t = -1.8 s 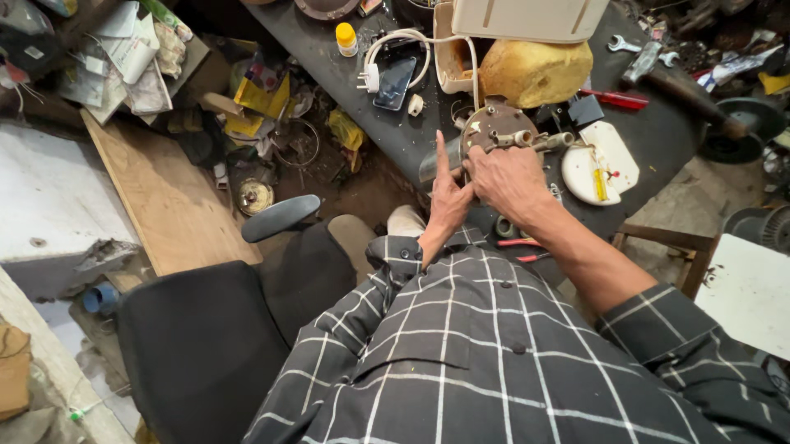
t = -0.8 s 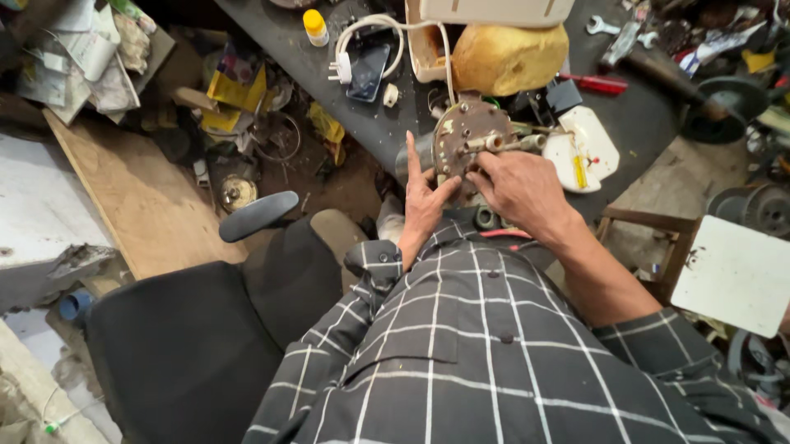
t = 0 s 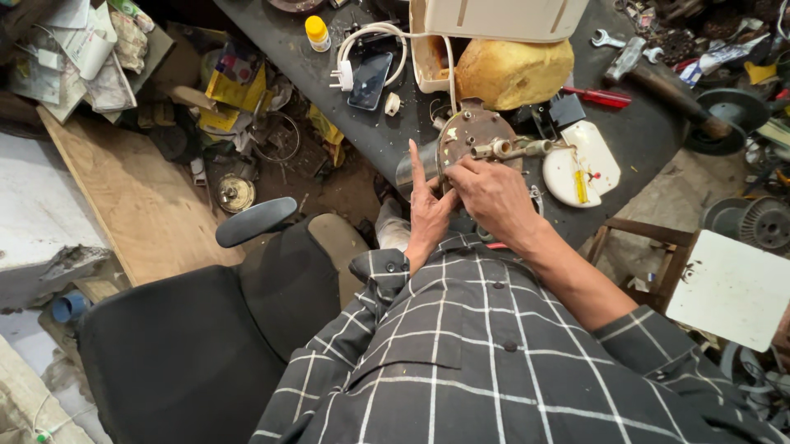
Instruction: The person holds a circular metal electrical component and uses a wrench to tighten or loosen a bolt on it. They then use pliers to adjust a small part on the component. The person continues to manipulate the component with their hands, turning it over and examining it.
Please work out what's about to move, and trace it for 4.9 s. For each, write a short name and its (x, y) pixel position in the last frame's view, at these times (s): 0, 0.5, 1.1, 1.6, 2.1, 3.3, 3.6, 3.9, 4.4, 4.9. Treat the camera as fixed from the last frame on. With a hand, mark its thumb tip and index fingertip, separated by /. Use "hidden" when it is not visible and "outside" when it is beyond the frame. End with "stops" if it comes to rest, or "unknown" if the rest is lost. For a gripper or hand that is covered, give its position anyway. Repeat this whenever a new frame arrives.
right hand: (458, 181)/(452, 175) (460, 191)/(449, 179) (455, 181)/(450, 173) (462, 190)/(454, 178) (461, 176)/(454, 168) (450, 176)/(446, 172) (442, 172)/(447, 171) (454, 181)/(442, 172) (452, 180)/(446, 172) (444, 180)/(438, 172)

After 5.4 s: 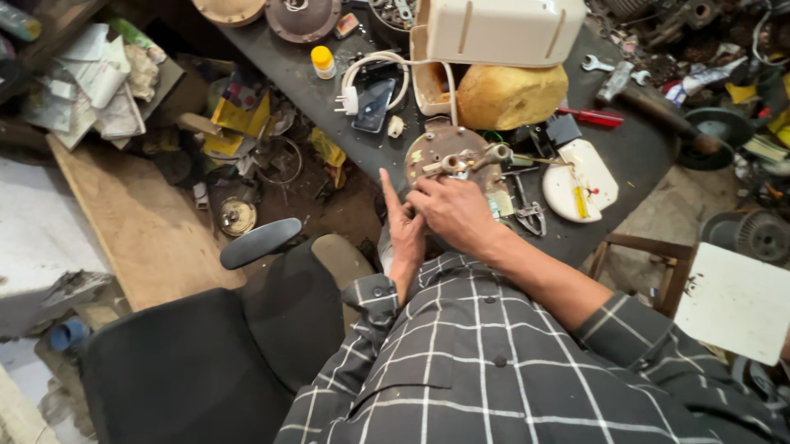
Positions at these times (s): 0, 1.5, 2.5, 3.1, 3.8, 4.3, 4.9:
round rusty metal heater tank with flange plate and pipes: (452, 170) (421, 189) (425, 182) stops
left hand: (427, 210)/(380, 173) (394, 214)/(380, 188) (400, 207)/(383, 179) stops
right hand: (421, 210)/(419, 204) (465, 179)/(465, 170) (477, 192)/(473, 178) (474, 191)/(472, 177) (477, 194)/(467, 175) (466, 192)/(473, 180) (462, 198)/(466, 155)

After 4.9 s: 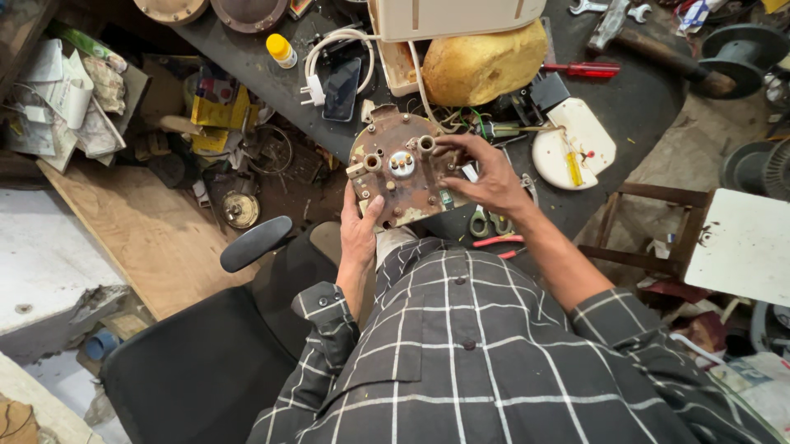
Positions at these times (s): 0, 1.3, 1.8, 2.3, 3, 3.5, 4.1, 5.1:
right hand: (442, 186)/(441, 141) (450, 191)/(459, 129) (454, 180)/(457, 134) (450, 173)/(437, 143) (454, 171)/(463, 152) (456, 184)/(454, 156) (453, 168)/(458, 159) (452, 166)/(465, 150)

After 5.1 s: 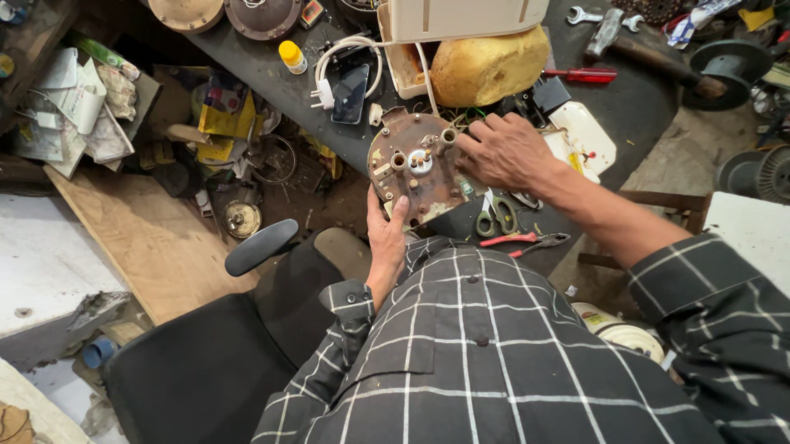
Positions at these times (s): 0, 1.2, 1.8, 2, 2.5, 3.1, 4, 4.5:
round rusty metal heater tank with flange plate and pipes: (418, 168) (416, 168) (415, 170) (420, 174) (412, 152) (412, 151) (422, 176) (424, 180)
left hand: (404, 198)/(385, 173) (405, 201)/(381, 176) (356, 184)/(349, 150) (424, 152)/(432, 95) (470, 165)/(463, 152) (493, 165)/(495, 151) (471, 150)/(472, 140) (466, 145)/(469, 136)
right hand: (460, 163)/(472, 148) (462, 154)/(477, 143) (466, 170)/(469, 140) (466, 172)/(470, 142) (471, 166)/(474, 136) (475, 164)/(481, 133) (467, 171)/(468, 147) (468, 174)/(468, 151)

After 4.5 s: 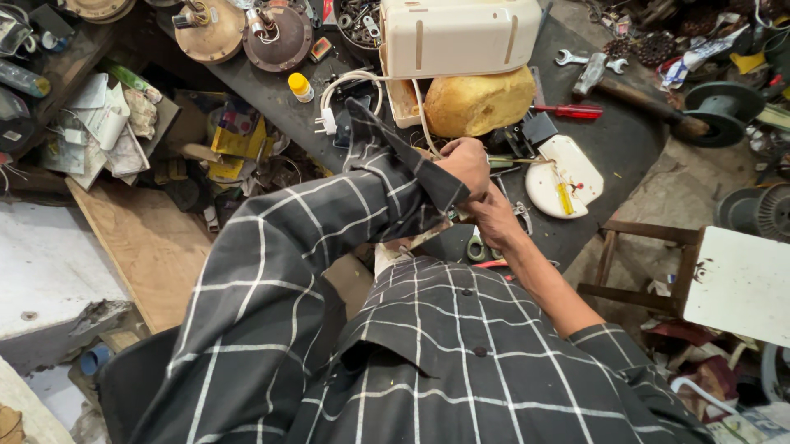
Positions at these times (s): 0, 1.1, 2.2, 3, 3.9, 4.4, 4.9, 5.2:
round rusty metal heater tank with flange plate and pipes: (417, 203) (410, 201) (383, 242) (415, 212) (432, 189) (449, 183) (455, 178) (456, 177)
left hand: (457, 172)/(461, 164) (424, 163)/(429, 132) (352, 215)/(328, 188) (360, 186)/(359, 164) (412, 188)/(374, 162) (438, 171)/(391, 150) (442, 164)/(395, 145) (446, 165)/(397, 143)
right hand: (459, 200)/(460, 177) (451, 192)/(446, 184) (455, 213)/(453, 201) (456, 179)/(455, 172) (394, 173)/(387, 171) (421, 163)/(414, 162) (428, 156)/(419, 148) (433, 151)/(424, 150)

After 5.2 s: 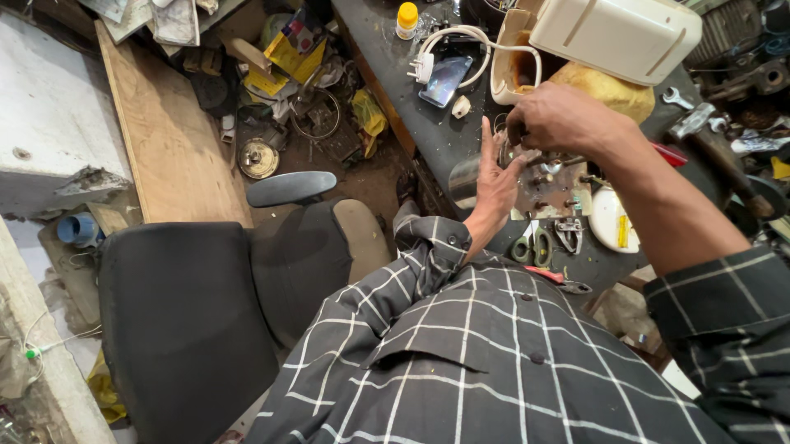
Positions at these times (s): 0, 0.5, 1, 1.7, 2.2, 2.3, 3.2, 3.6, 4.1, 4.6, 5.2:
right hand: (526, 139)/(515, 135) (521, 136)/(526, 124) (545, 128)/(534, 127) (552, 124)/(552, 132) (547, 133)/(554, 143) (543, 130)/(546, 136) (535, 146)/(560, 140) (520, 133)/(550, 136) (516, 140)/(552, 128) (524, 131)/(548, 131) (526, 139)/(545, 127)

